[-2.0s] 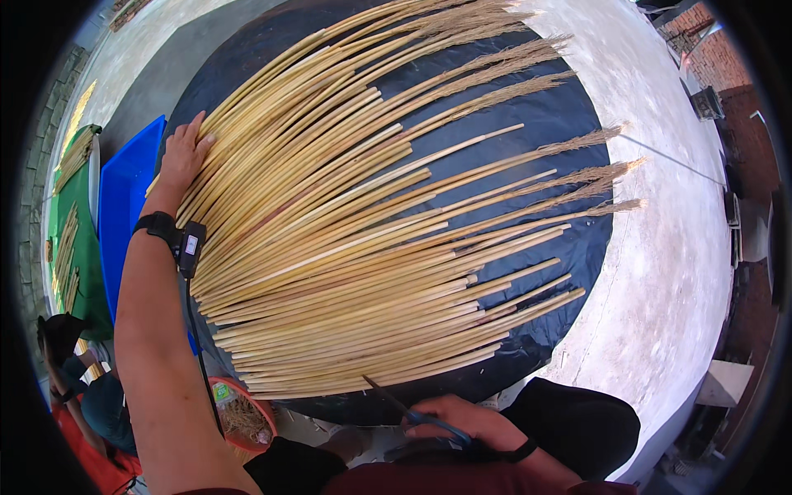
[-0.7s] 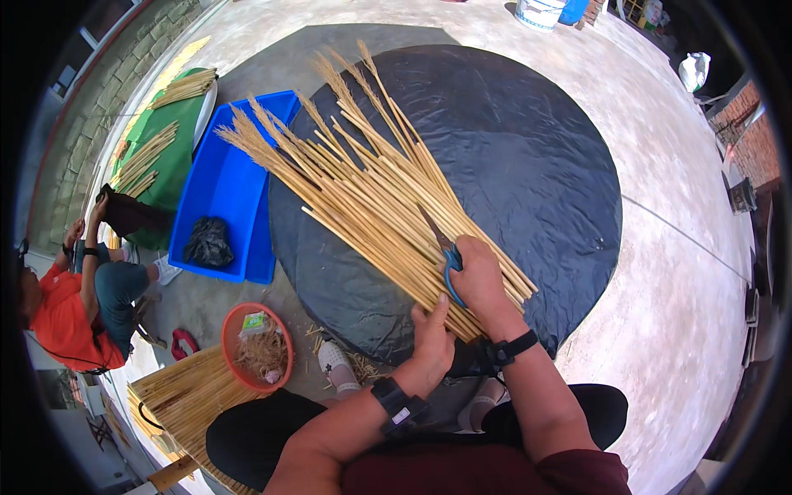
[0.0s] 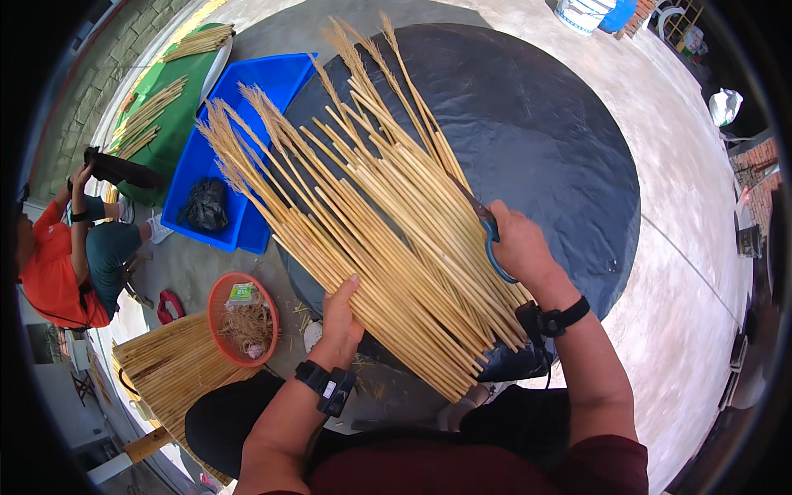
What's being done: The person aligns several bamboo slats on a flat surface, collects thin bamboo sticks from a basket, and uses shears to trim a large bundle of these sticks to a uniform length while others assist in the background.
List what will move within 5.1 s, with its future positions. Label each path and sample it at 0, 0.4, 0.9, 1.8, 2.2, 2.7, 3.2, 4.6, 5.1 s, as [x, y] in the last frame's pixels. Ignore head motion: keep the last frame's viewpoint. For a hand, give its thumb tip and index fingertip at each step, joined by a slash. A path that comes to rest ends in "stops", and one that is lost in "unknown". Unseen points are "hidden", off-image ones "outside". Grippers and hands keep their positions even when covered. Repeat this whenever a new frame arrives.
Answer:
blue-handled shears: [485, 219] [445, 258] [485, 104] [505, 133] [542, 129] [503, 132] [478, 138] [464, 339] [461, 234]
large bundle of bamboo sticks: [377, 241] [372, 247] [392, 236] [433, 200] [437, 177] [432, 178] [428, 192] [395, 229] [394, 215]
left hand: [356, 277]/[356, 268] [353, 292]/[348, 282] [372, 331]/[355, 317] [420, 168]/[415, 159] [429, 150]/[433, 115] [442, 174]/[442, 134] [436, 175]/[430, 136] [402, 350]/[412, 319] [418, 355]/[434, 316]
right hand: [491, 240]/[494, 225] [459, 263]/[460, 245] [501, 106]/[498, 100] [512, 129]/[499, 117] [535, 133]/[543, 121] [502, 133]/[495, 114] [475, 146]/[474, 119] [463, 352]/[468, 331] [459, 242]/[474, 211]

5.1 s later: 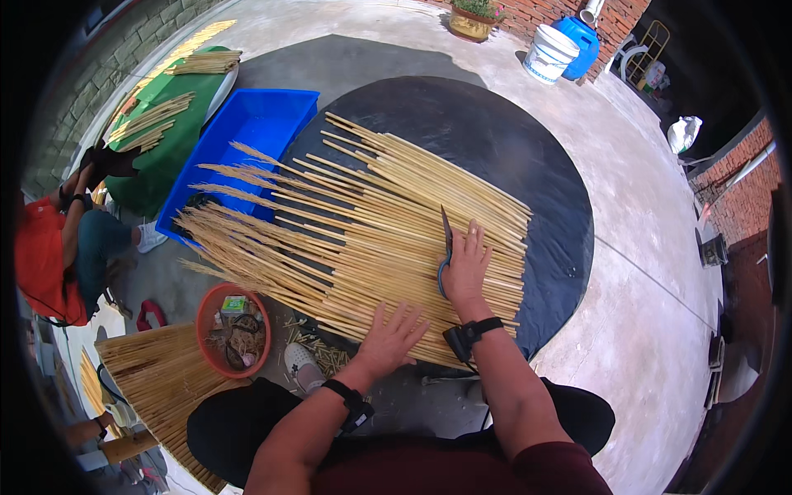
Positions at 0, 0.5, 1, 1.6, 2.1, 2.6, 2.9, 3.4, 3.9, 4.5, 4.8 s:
blue-handled shears: [447, 251] [462, 187] [471, 299] [481, 325] [469, 342] [453, 350] [470, 333] [460, 335] [447, 340] [490, 330] [477, 371]
large bundle of bamboo sticks: [390, 235] [407, 222] [416, 228] [418, 249] [413, 247] [407, 258] [413, 254] [432, 243] [447, 247] [424, 257] [405, 271]
left hand: [411, 362]/[426, 323] [461, 322]/[473, 286] [411, 313]/[416, 316] [403, 345]/[409, 352] [396, 326]/[400, 330] [389, 349]/[391, 347] [421, 366]/[421, 364] [427, 313]/[427, 277] [421, 332]/[426, 299] [405, 319]/[402, 291] [327, 334]/[339, 336]
right hand: [445, 258]/[457, 231] [456, 196]/[463, 170] [465, 305]/[472, 292] [475, 333]/[481, 317] [465, 350]/[472, 331] [453, 362]/[458, 343] [460, 345]/[470, 329] [447, 345]/[457, 336] [436, 351]/[447, 343] [474, 334]/[476, 322] [471, 365]/[462, 359]

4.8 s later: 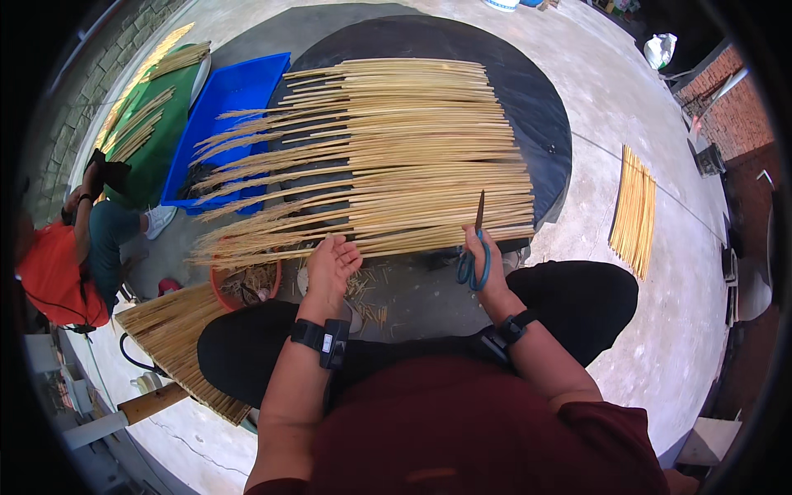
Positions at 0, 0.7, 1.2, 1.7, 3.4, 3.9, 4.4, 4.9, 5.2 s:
blue-handled shears: [478, 238] [405, 293] [397, 274] [390, 277] [393, 225] [391, 289] [377, 289] stops
left hand: [331, 235]/[343, 238] [334, 240]/[343, 243] [340, 244]/[340, 244] [344, 245]/[346, 246] [362, 246]/[365, 247] [352, 249]/[355, 252] stops
right hand: [470, 229]/[462, 230] [397, 307]/[395, 297] [383, 282]/[390, 288] [377, 288]/[386, 292] [401, 239]/[403, 226] [381, 293]/[391, 310] [365, 294]/[375, 313] stops

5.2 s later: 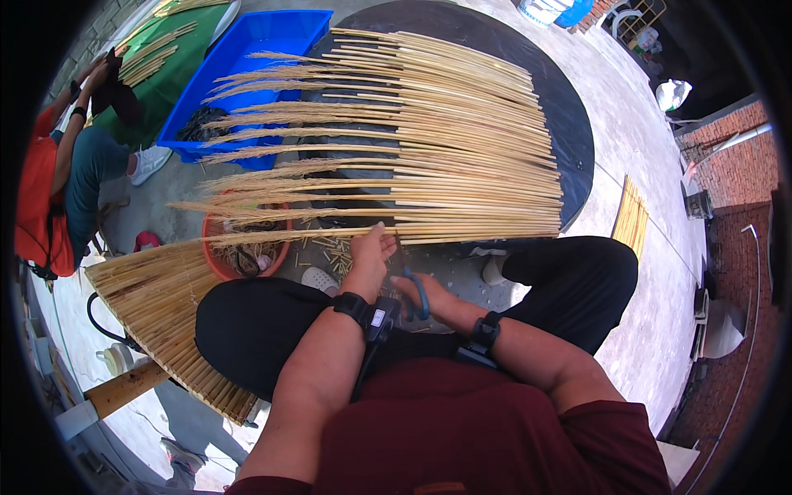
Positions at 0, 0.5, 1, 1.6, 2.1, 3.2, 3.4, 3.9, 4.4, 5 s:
blue-handled shears: [407, 272] [395, 277] [391, 275] [404, 278] stops
right hand: [393, 277]/[398, 295] [385, 281]/[390, 295] [375, 288]/[375, 292] [386, 288]/[388, 293] [394, 286]/[398, 294] stops

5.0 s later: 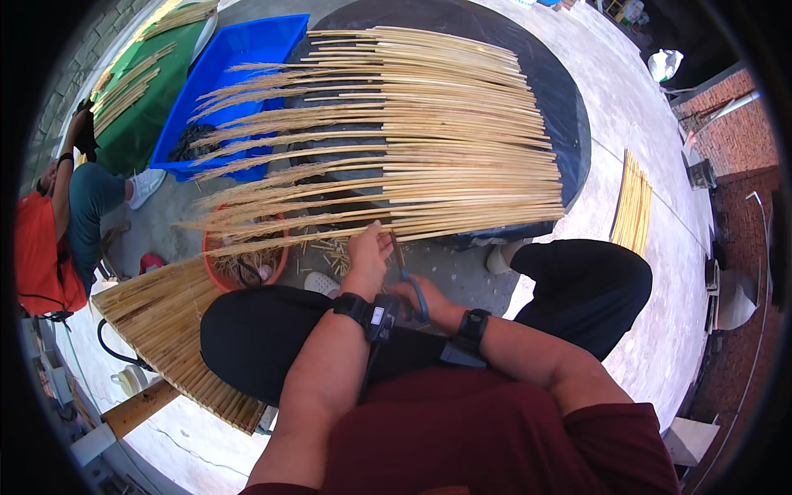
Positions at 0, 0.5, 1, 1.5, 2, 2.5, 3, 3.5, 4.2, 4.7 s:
blue-handled shears: [405, 275] [404, 271] [406, 270] [405, 269] [405, 271] [404, 268] [407, 271] [413, 257] [403, 262] [406, 264]
left hand: [377, 222]/[380, 226] [379, 221]/[381, 226] [378, 221]/[380, 225] [379, 221]/[380, 225] [378, 222]/[379, 227] [377, 221]/[379, 225] [372, 223]/[372, 223] [356, 210]/[363, 217] [361, 216]/[368, 217] [362, 216]/[369, 218]
right hand: [391, 287]/[397, 295] [391, 284]/[394, 289] [392, 283]/[397, 288] [392, 283]/[395, 286] [396, 285]/[402, 291] [392, 282]/[397, 287] [396, 286]/[402, 293] [400, 269]/[402, 275] [393, 275]/[397, 279] [395, 276]/[400, 281]

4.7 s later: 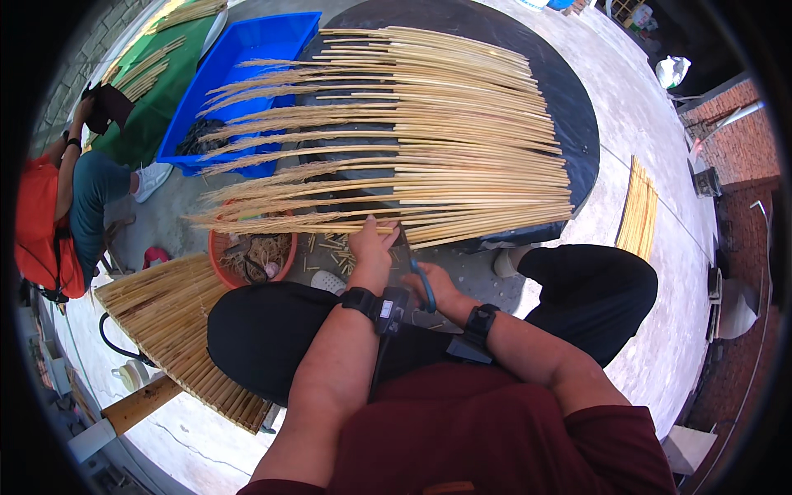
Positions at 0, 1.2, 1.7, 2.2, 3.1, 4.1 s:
blue-handled shears: [415, 265] [404, 266] [414, 267] [413, 255] [412, 257] [408, 250]
bunch of tasseled stick tips: [297, 226] [293, 227] [298, 224] [296, 219] [298, 216] [296, 209]
left hand: [371, 216]/[378, 218] [364, 218]/[370, 221] [369, 218]/[373, 219] [362, 208]/[362, 210] [366, 208]/[369, 211] [354, 195]/[358, 202]
right hand: [403, 277]/[408, 282] [393, 277]/[398, 282] [402, 280]/[406, 284] [401, 269]/[403, 274] [402, 271]/[405, 275] [395, 262]/[397, 266]

